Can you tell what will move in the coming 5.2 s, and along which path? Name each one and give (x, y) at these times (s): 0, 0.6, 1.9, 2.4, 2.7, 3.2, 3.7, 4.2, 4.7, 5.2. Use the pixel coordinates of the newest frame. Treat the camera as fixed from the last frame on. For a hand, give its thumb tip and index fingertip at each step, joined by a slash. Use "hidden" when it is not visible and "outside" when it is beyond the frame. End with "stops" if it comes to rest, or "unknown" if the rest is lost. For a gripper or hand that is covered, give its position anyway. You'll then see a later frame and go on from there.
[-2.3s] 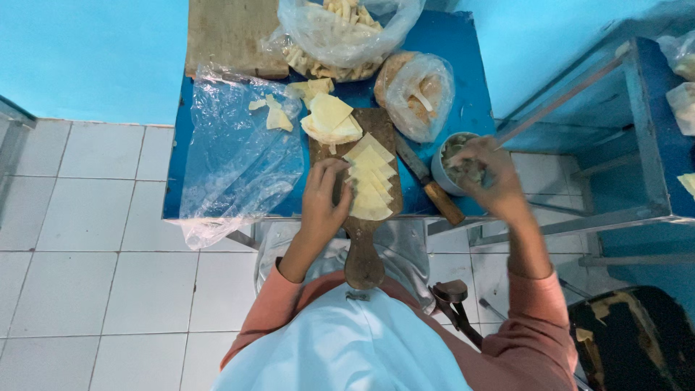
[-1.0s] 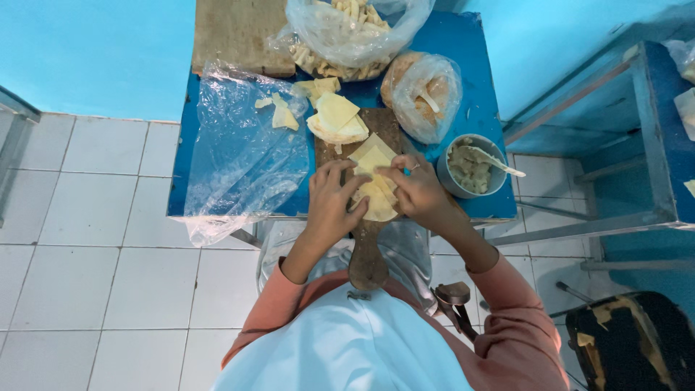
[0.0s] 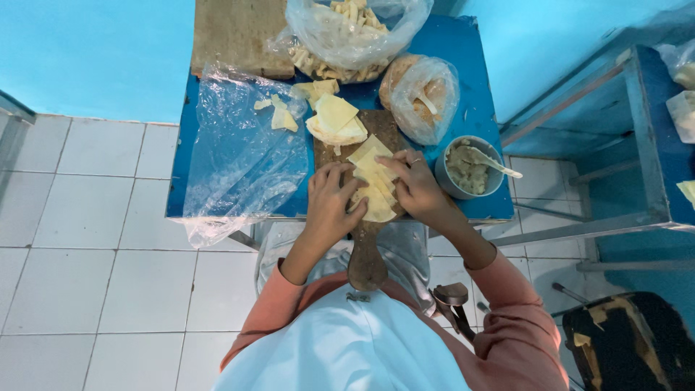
right hand: (402, 183)/(381, 162) (394, 187)/(376, 169) (398, 168)/(375, 137) (411, 151)/(399, 134) (494, 157)/(474, 141) (479, 174)/(468, 168) (485, 165)/(474, 159) (478, 177)/(471, 165) (455, 163)/(437, 153) (395, 158)/(371, 138)

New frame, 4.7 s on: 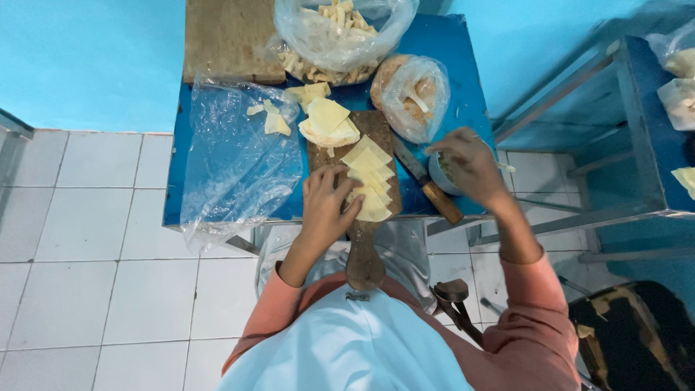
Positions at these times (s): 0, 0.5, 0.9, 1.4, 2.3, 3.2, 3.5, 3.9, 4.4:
stack of round pastry wrappers: hidden hidden hidden hidden hidden (652, 66) (652, 66) (652, 66) (487, 123)
left hand: (360, 199)/(357, 186) (362, 200)/(358, 187) (361, 200)/(357, 187) (360, 199)/(357, 187) (359, 198)/(357, 186) (363, 195)/(352, 170) stops
right hand: (451, 160)/(432, 151) (390, 158)/(366, 139) (388, 159)/(368, 133) (425, 160)/(416, 128) (656, 225)/(651, 174) (660, 112)/(630, 84) (612, 58)/(553, 50) (580, 194)/(569, 172) (519, 172)/(511, 145)

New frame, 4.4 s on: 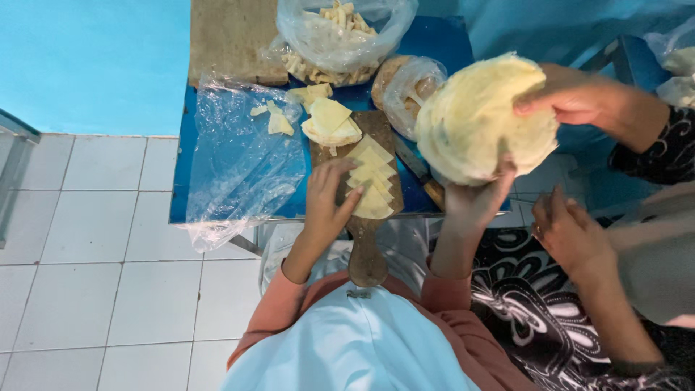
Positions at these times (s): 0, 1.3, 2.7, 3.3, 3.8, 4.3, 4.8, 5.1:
stack of round pastry wrappers: (486, 119) (228, 140) stops
white plastic spoon: (416, 98) (416, 100) (445, 98) (392, 198) (385, 208) (382, 215) (439, 108) (439, 117)
left hand: (361, 189)/(352, 168) (215, 139)/(174, 139) (331, 215)/(328, 191) (352, 221)/(342, 209) (347, 224)/(350, 211) (349, 218)/(351, 211) (356, 215)/(360, 199) (357, 214)/(363, 200)
right hand: (520, 171)/(511, 144) (425, 111)/(432, 70) (478, 95)/(508, 60) (426, 191)/(448, 154) (413, 225)/(428, 207) (414, 235)/(422, 231) (454, 121)/(476, 86) (393, 205)/(404, 170)

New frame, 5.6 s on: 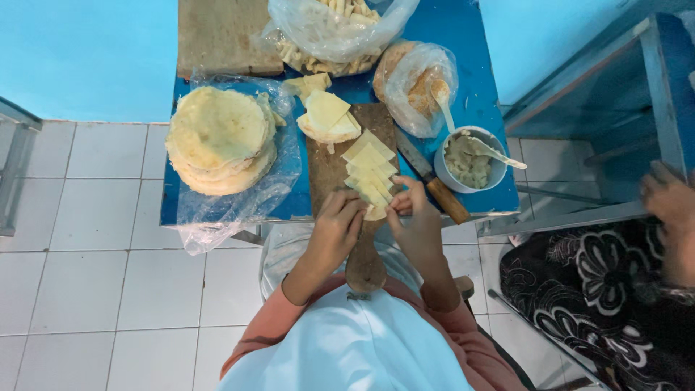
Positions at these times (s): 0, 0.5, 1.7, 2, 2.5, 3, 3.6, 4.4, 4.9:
thin yellow wrapper wedge: (374, 206) (369, 203) (370, 205) (371, 205) (366, 204) (370, 199) (370, 191) (383, 176) (406, 147)
left hand: (362, 214)/(364, 205) (362, 213)/(365, 203) (363, 217)/(364, 207) (362, 206)/(365, 200) (362, 212)/(364, 205) (362, 199)/(363, 193) (362, 194)/(361, 189) (377, 188)/(371, 160) (357, 178)/(350, 162)
right hand: (386, 209)/(396, 178) (370, 213)/(383, 192) (375, 214)/(384, 183) (376, 207)/(386, 177) (374, 210)/(376, 181) (380, 199)/(377, 176) (376, 196)/(377, 179) (391, 177)/(411, 145) (411, 152)/(421, 109)

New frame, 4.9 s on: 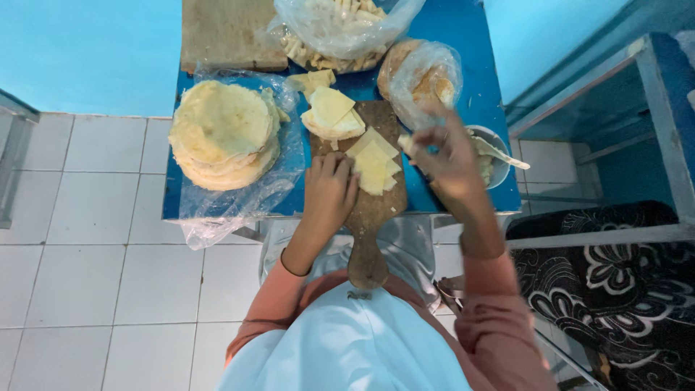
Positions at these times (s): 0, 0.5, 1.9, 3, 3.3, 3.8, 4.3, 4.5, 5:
white plastic spoon: (449, 107) (449, 107) (423, 83) (403, 174) (388, 190) (382, 199) (440, 98) (448, 98) (448, 98)
thin yellow wrapper wedge: (376, 182) (376, 182) (376, 182) (367, 198) stops
left hand: (358, 176)/(352, 159) (362, 179)/(356, 166) (358, 173)/(351, 165) (354, 209)/(352, 193) (346, 205)/(351, 192) (349, 202)/(348, 190) (358, 200)/(358, 194) stops

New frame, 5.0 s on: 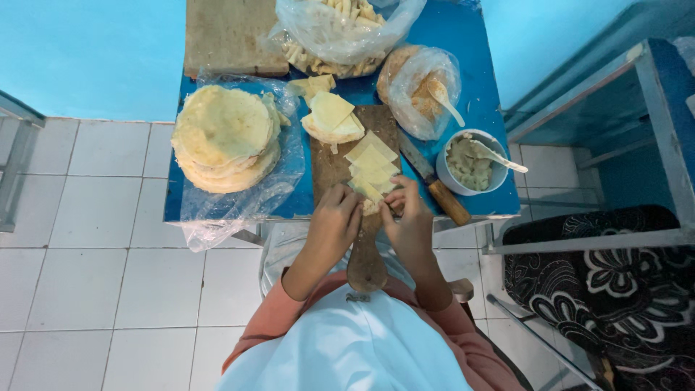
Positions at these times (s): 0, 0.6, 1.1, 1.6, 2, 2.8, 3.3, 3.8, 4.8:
thin yellow wrapper wedge: (370, 201) (372, 200) (367, 197) (369, 199) (368, 199) (365, 195) (361, 189) (360, 181) (371, 185)
left hand: (360, 208)/(361, 200) (362, 207)/(364, 200) (362, 207)/(360, 192) (362, 211)/(365, 202) (361, 212)/(363, 202) (359, 205)/(358, 198) (356, 192)/(357, 187) (357, 190)/(354, 184) (367, 187)/(352, 154)
right hand: (380, 204)/(394, 181) (382, 200)/(394, 178) (367, 208)/(383, 187) (376, 217)/(382, 183) (374, 206)/(373, 179) (370, 202)/(367, 174) (369, 194)/(364, 167) (369, 186)/(364, 166) (380, 187)/(379, 145)

